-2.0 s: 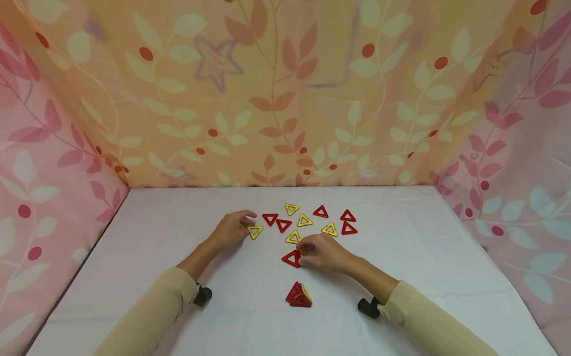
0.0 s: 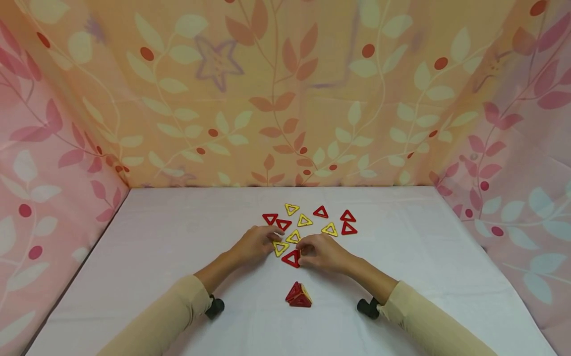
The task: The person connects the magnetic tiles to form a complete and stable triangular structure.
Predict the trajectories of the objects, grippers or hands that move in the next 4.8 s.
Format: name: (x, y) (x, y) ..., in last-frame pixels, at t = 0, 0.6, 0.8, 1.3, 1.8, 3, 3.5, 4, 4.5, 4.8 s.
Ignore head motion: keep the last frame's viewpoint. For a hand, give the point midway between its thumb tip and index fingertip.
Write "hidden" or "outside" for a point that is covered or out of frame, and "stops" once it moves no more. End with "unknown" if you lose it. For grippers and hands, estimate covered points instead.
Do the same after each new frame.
yellow triangular magnetic tile: (280, 248) (283, 251) (283, 251) (284, 250) (284, 249) (291, 249) (294, 251) (297, 255) (304, 258) (307, 259)
left hand: (278, 243) (281, 246) (283, 246) (281, 244) (283, 244) (289, 248) (290, 246) (291, 250) (296, 253) (299, 252)
right hand: (295, 258) (295, 258) (295, 258) (295, 258) (295, 258) (294, 258) (292, 257) (294, 259) (305, 258) (307, 259)

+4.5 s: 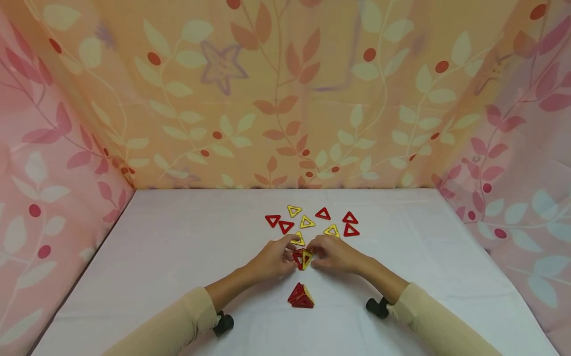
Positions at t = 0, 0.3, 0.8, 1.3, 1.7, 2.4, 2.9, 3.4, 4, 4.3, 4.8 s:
yellow triangular magnetic tile: (299, 239) (299, 239) (299, 239) (299, 239) (297, 238) (292, 248) (291, 254) (290, 258) (295, 259) (296, 260) (300, 260)
left hand: (299, 254) (301, 253) (308, 253) (300, 235) (300, 235) (294, 242) (292, 248) (292, 252) (298, 254) stops

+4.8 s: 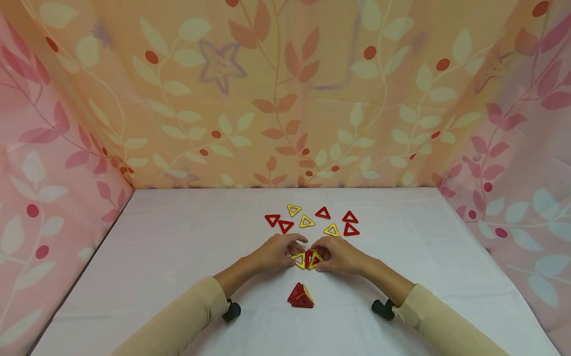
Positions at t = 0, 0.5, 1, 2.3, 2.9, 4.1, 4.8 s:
red triangular magnetic tile: (310, 259) (310, 259) (310, 259) (309, 259) (309, 259) (305, 257) (297, 267)
yellow triangular magnetic tile: (315, 260) (315, 260) (315, 260) (314, 260) (314, 261) (309, 261) (300, 270)
right hand: (311, 262) (311, 261) (311, 261) (312, 262) (311, 262) (309, 262) (302, 271)

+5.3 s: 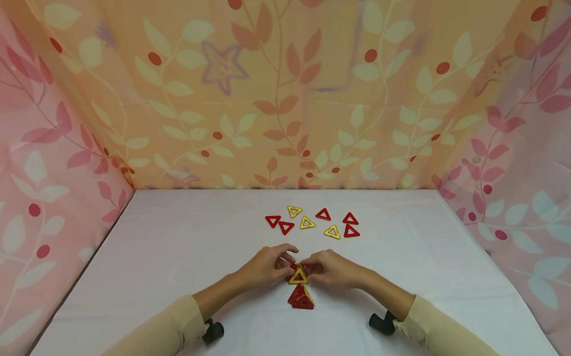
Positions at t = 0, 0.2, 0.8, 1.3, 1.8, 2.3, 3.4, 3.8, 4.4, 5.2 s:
red triangular magnetic tile: (273, 221) (273, 221) (273, 221) (273, 221) (273, 221) (272, 225) (272, 239) (277, 244) (285, 247) (288, 249)
yellow triangular magnetic tile: (332, 232) (332, 232) (332, 232) (332, 232) (332, 231) (331, 233) (324, 241) (317, 244) (307, 247) (299, 250)
left hand: (296, 265) (296, 265) (284, 238) (275, 223) (273, 217) (272, 221) (271, 235) (276, 239) (284, 243) (288, 244)
right hand: (301, 276) (301, 276) (320, 248) (329, 234) (331, 232) (331, 233) (322, 242) (315, 245) (305, 248) (297, 250)

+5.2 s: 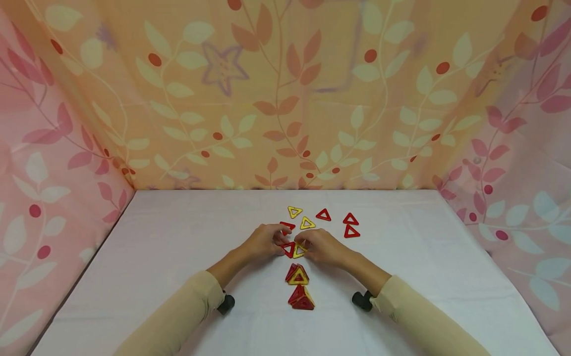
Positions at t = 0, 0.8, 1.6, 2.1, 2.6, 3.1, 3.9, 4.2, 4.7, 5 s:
red triangular magnetic tile: (352, 232) (352, 232) (352, 232) (352, 232) (352, 232) (350, 232) (343, 235) (336, 237) (322, 240) (317, 242)
right hand: (297, 250) (297, 250) (297, 250) (298, 250) (314, 241) (348, 230) (342, 234) (334, 236) (321, 239) (316, 240)

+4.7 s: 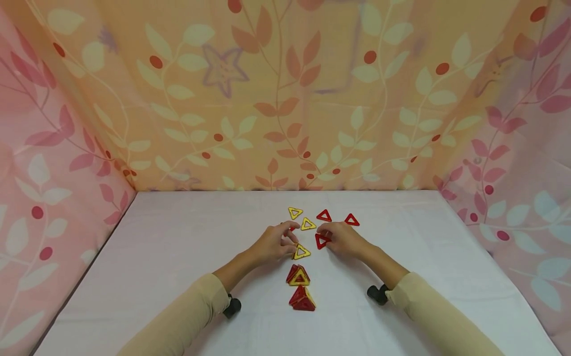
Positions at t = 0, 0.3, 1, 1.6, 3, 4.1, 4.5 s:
red triangular magnetic tile: (322, 240) (317, 242) (309, 243) (306, 245) (304, 245) stops
right hand: (321, 239) (317, 241) (309, 242) (308, 242) (303, 240) (301, 252) (301, 250)

